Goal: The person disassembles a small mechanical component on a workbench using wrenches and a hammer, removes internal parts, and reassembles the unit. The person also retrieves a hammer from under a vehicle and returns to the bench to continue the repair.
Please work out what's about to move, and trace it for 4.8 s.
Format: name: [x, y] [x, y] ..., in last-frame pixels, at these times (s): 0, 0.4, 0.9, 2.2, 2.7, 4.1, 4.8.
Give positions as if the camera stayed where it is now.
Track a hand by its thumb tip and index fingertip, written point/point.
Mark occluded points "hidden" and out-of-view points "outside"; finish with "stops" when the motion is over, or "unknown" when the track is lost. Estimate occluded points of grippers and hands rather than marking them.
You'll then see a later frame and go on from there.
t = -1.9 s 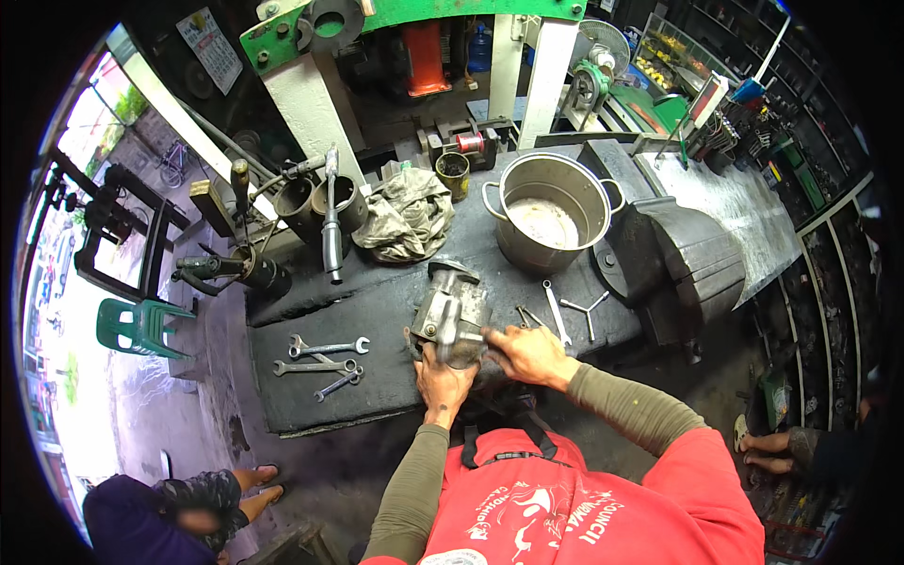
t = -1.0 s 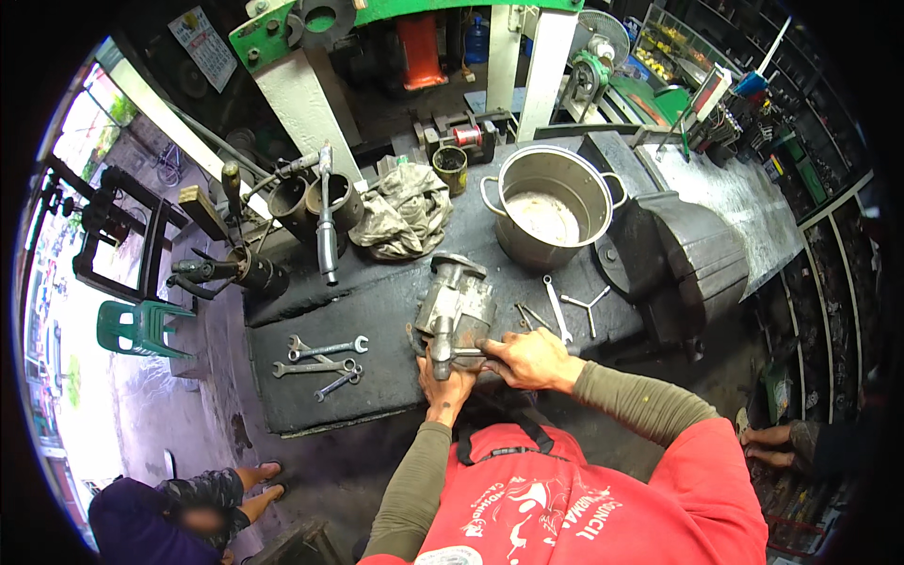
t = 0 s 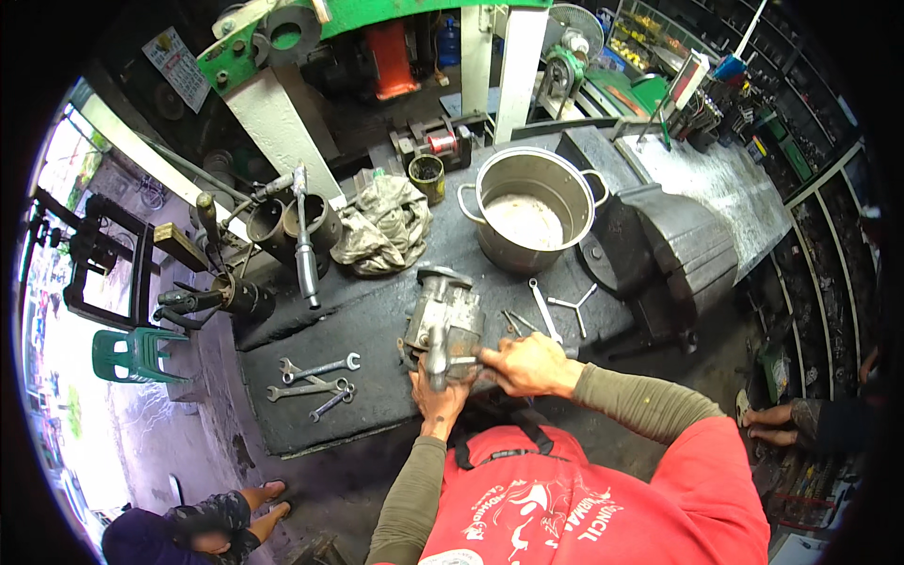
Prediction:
ball-peen hammer: [473, 360] [465, 376] [486, 314] [487, 316] [484, 334] [585, 317] [582, 293]
cylindrical motor body with brush holder: [455, 353] [454, 358] [457, 348] [451, 354] [448, 361] [435, 379] [434, 374]
left hand: [476, 367]/[432, 348] [478, 371]/[434, 347] [473, 370]/[432, 349] [470, 371]/[430, 351] [467, 374]/[428, 355] [443, 400]/[406, 372] [466, 385]/[420, 357]
right hand: [493, 370]/[492, 353] [487, 375]/[486, 357] [488, 339]/[492, 320] [488, 341]/[492, 322] [490, 357]/[488, 332] [585, 337]/[594, 314] [578, 325]/[581, 302]

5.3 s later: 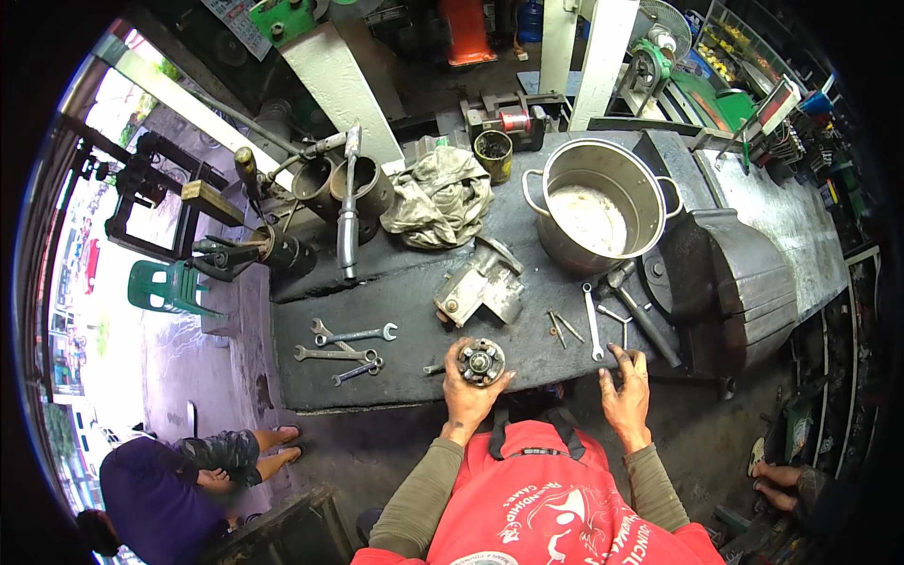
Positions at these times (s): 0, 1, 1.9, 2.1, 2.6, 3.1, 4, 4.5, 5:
cylindrical motor body with brush holder: [480, 363] [499, 362] [476, 365] [474, 367] [476, 364] [478, 363] [490, 362] stops
left hand: [512, 375]/[466, 342] [356, 338]/[340, 318] [502, 384]/[480, 337] [494, 383]/[465, 343] [496, 384]/[469, 343] [493, 391]/[464, 340] [494, 379]/[455, 333] [721, 378]/[726, 352] [744, 321]/[753, 292]
right hand: [603, 374]/[611, 348] [584, 419]/[589, 403] [579, 372]/[577, 355] [582, 373]/[580, 359] [549, 381]/[549, 367] [553, 394]/[555, 380] [600, 434]/[605, 424] [653, 473]/[653, 480] [751, 390]/[751, 389]

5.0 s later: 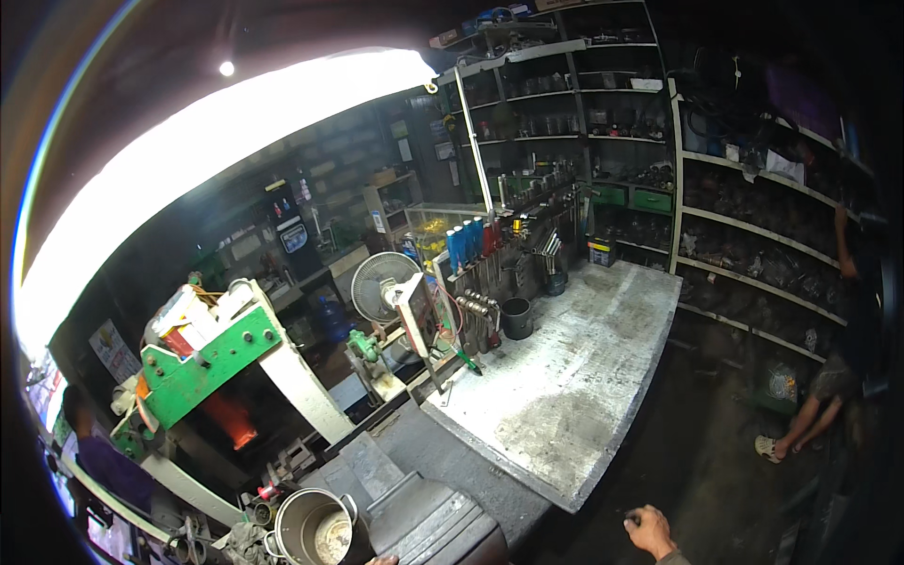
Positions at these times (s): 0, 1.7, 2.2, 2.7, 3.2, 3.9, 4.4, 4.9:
blue-handled screwdriver: hidden [469, 278] outside outside outside outside stops
left hand: outside/[394, 555] [475, 487]/[442, 490] outside outside outside outside outside outside
right hand: [625, 523]/[628, 519] [482, 222]/[474, 217] outside outside outside outside outside outside

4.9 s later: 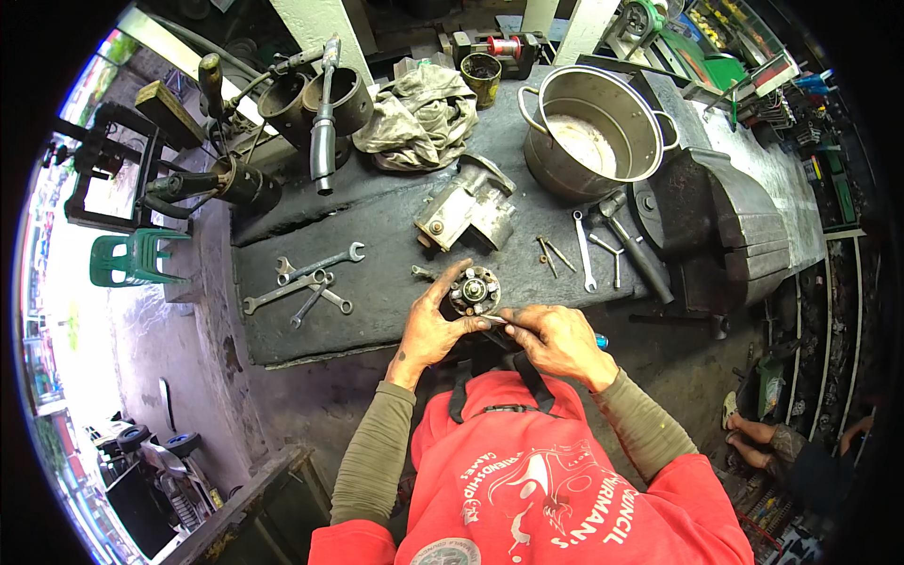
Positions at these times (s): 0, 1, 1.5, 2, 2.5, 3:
blue-handled screwdriver: [540, 329] [547, 323] [511, 355] [507, 378] [495, 384] [507, 356]
right hand: [513, 330]/[505, 316] [510, 329]/[506, 318] [487, 335]/[483, 339] [485, 338]/[480, 340] [482, 339]/[471, 339] [489, 333]/[491, 332]

